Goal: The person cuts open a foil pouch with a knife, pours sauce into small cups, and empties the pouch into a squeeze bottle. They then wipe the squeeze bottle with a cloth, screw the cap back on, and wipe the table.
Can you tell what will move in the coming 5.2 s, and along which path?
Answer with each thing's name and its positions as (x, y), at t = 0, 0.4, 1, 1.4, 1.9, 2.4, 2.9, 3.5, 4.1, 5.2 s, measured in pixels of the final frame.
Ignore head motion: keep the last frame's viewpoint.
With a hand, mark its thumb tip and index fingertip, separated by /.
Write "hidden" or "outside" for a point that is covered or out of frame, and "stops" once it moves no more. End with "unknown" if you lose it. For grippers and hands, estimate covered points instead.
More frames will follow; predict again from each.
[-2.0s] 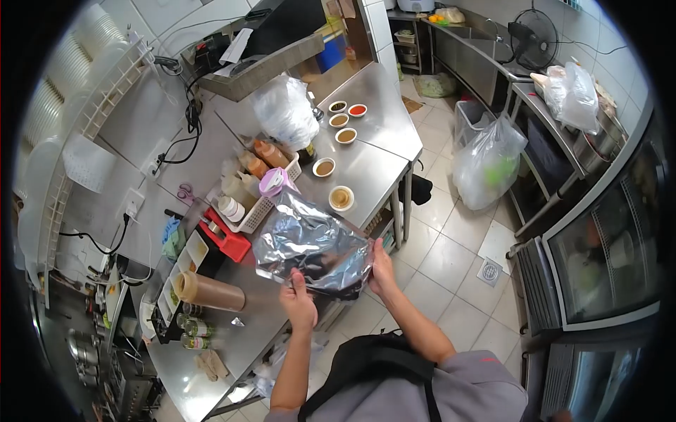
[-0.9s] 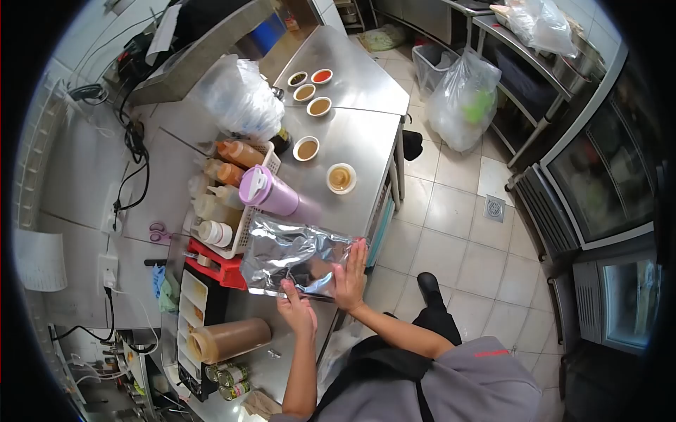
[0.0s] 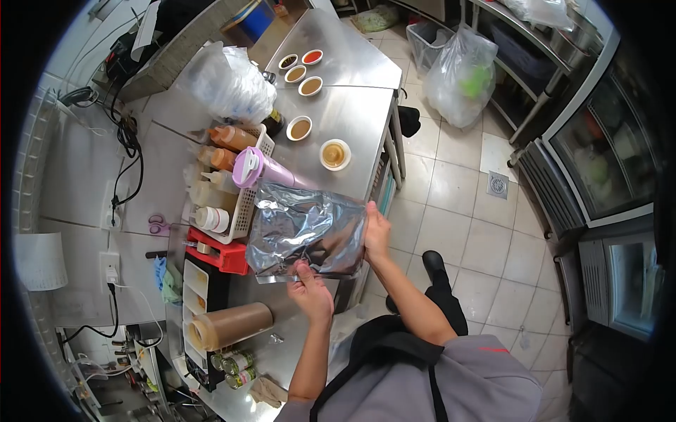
silver foil pouch: (307, 233) (290, 222) (317, 229) (296, 219) (299, 230) (294, 229) (316, 238) (324, 228) (326, 248) (345, 248)
left hand: (299, 267)/(299, 261) (276, 250)/(281, 245) (303, 246)/(307, 246) (284, 246)/(287, 243) (290, 255)/(290, 252) (277, 255)/(275, 251) (304, 262)/(304, 257) (317, 260)/(319, 254) (315, 275)/(316, 271) (339, 270)/(339, 267)
right hand: (370, 206)/(358, 212) (334, 228)/(352, 203) (343, 265)/(347, 244) (330, 234)/(342, 209) (337, 248)/(353, 225) (323, 253)/(342, 225) (349, 262)/(362, 237) (344, 255)/(358, 231) (350, 250)/(357, 222) (362, 246)/(366, 222)

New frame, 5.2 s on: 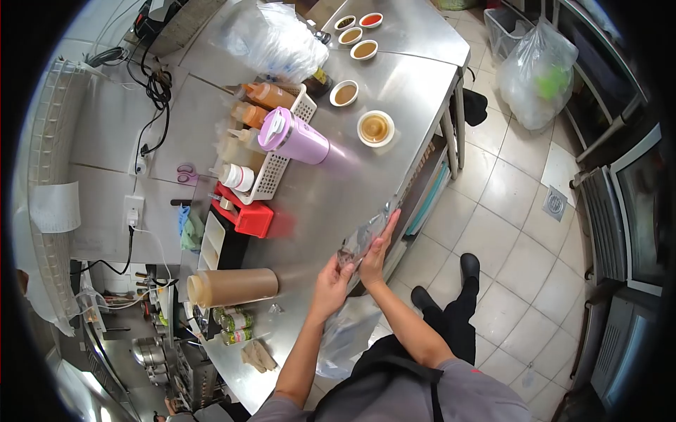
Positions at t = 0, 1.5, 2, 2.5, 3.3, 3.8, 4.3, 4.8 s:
silver foil pouch: (364, 237) (169, 285) (164, 288) (163, 288) (164, 291) (168, 296) (168, 297) (165, 300)
left hand: (350, 261)/(352, 257) (178, 287)/(180, 271) (178, 287)/(181, 270) (179, 288)/(180, 276) (176, 290)/(178, 275) (174, 286)/(176, 279) (181, 287)/(181, 284) (181, 287)/(183, 280)
right hand: (382, 241)/(396, 213) (150, 289)/(145, 267) (147, 294)/(140, 271) (143, 281)/(137, 274) (143, 280)/(138, 273) (147, 286)/(147, 276) (147, 285)/(144, 274) (144, 292)/(133, 286)

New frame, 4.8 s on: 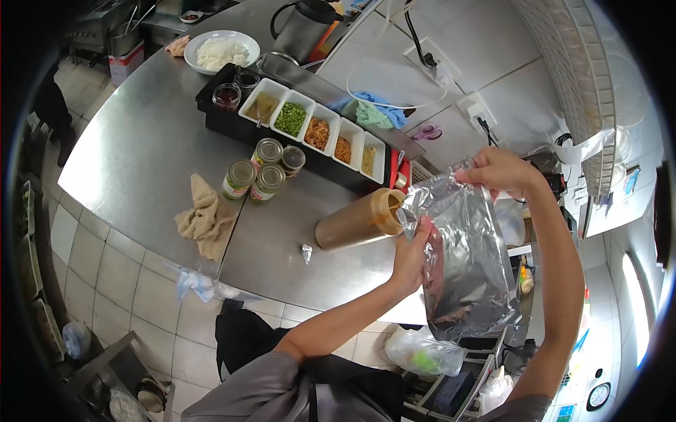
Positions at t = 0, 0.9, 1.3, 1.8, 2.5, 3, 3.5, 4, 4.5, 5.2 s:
silver foil pouch: (463, 254) (468, 255) (461, 248) (465, 256) (455, 275) (462, 274) (464, 272) (444, 263) (407, 307) (401, 321)
left hand: (424, 217)/(433, 226) (438, 235)/(444, 239) (433, 250)/(441, 264) (432, 237)/(439, 251) (425, 217)/(436, 219) (409, 218)/(432, 217) (409, 216)/(428, 214) (419, 234)/(421, 238) (411, 290)/(404, 290) (396, 320)/(388, 314)
right hand: (456, 177)/(483, 191) (453, 193)/(455, 186) (447, 192)/(445, 182) (453, 205)/(442, 179) (433, 213)/(428, 198) (428, 202)/(434, 203) (418, 202)/(423, 199) (430, 190)/(425, 186) (448, 310)/(453, 300) (402, 329)/(402, 330)

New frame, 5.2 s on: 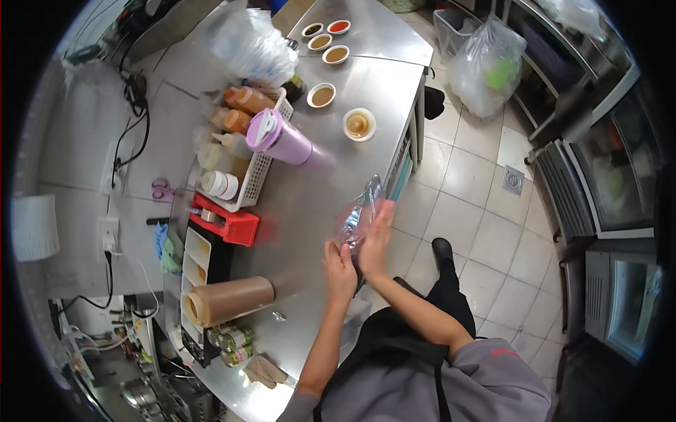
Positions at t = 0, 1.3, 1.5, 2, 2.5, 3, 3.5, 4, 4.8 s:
silver foil pouch: (361, 219) (365, 242) (364, 237) (353, 241) (266, 306) (246, 328) (216, 315) (207, 312) (214, 313)
left hand: (346, 244)/(345, 243) (356, 268)/(353, 260) (348, 255)/(345, 256) (327, 259)/(332, 262) (257, 315)/(251, 301) (203, 324)/(212, 314) (185, 322)/(196, 323) (188, 316)/(198, 320) (202, 317)/(203, 304)
right hand: (373, 222)/(387, 203) (385, 208)/(391, 194) (380, 229)/(394, 208) (353, 245)/(373, 197) (250, 268)/(248, 250) (194, 313)/(205, 282) (173, 308)/(172, 291) (177, 311)/(174, 295) (164, 304)/(168, 292)

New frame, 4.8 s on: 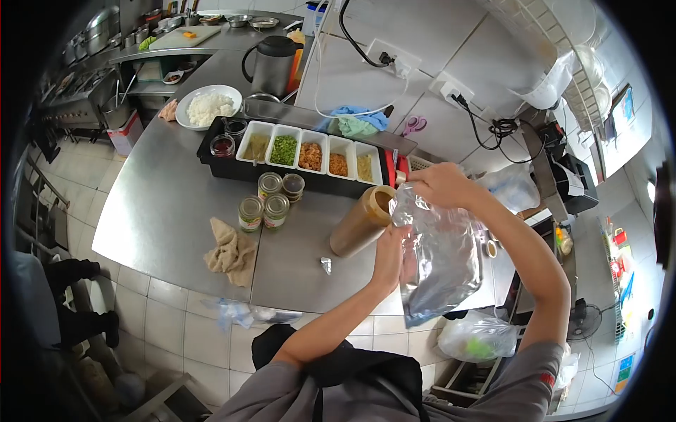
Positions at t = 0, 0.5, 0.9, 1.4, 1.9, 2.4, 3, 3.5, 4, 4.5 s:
silver foil pouch: (437, 255) (440, 262) (490, 329) (487, 364) (538, 341) (506, 342) hidden hidden hidden hidden
left hand: (404, 227)/(410, 224) (335, 270)/(335, 263) (378, 290)/(381, 287) (479, 322)/(479, 321) (507, 312)/(506, 312) (514, 322)/(511, 320) (475, 354)/(469, 347) (423, 372)/(409, 369) (353, 324)/(339, 315) outside
right hand: (419, 185)/(418, 184) (480, 245)/(475, 236) (518, 337)/(519, 332) (492, 370)/(494, 365) (538, 350)/(541, 348) (509, 350)/(508, 349) (506, 337)/(507, 335) (460, 342)/(459, 340) (420, 285)/(416, 281) (432, 236)/(430, 230)

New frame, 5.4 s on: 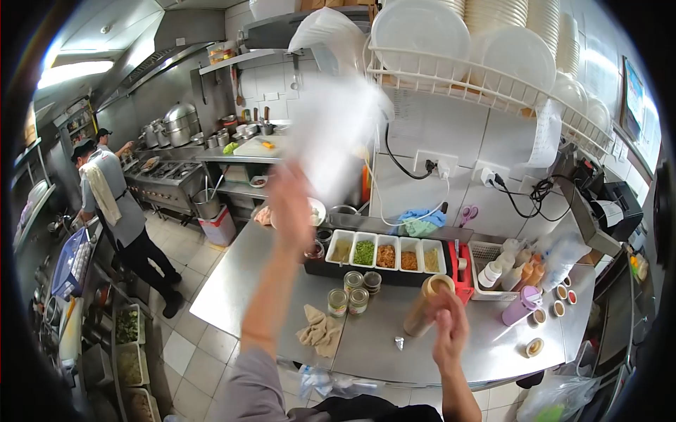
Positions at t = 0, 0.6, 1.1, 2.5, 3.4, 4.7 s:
white paper towel: (333, 137) (374, 353) (414, 319) (428, 311) (421, 344) (461, 311)
left hand: (309, 186)/(314, 177) (369, 363)/(375, 344) (414, 322)/(414, 311) (430, 310)/(430, 297) (422, 351)/(417, 328) (457, 322)/(454, 322)
right hand: (445, 306)/(444, 289) (378, 365)/(372, 360) (432, 320)/(442, 281) (441, 314)/(447, 285) (424, 351)/(422, 338) (425, 326)/(441, 296)

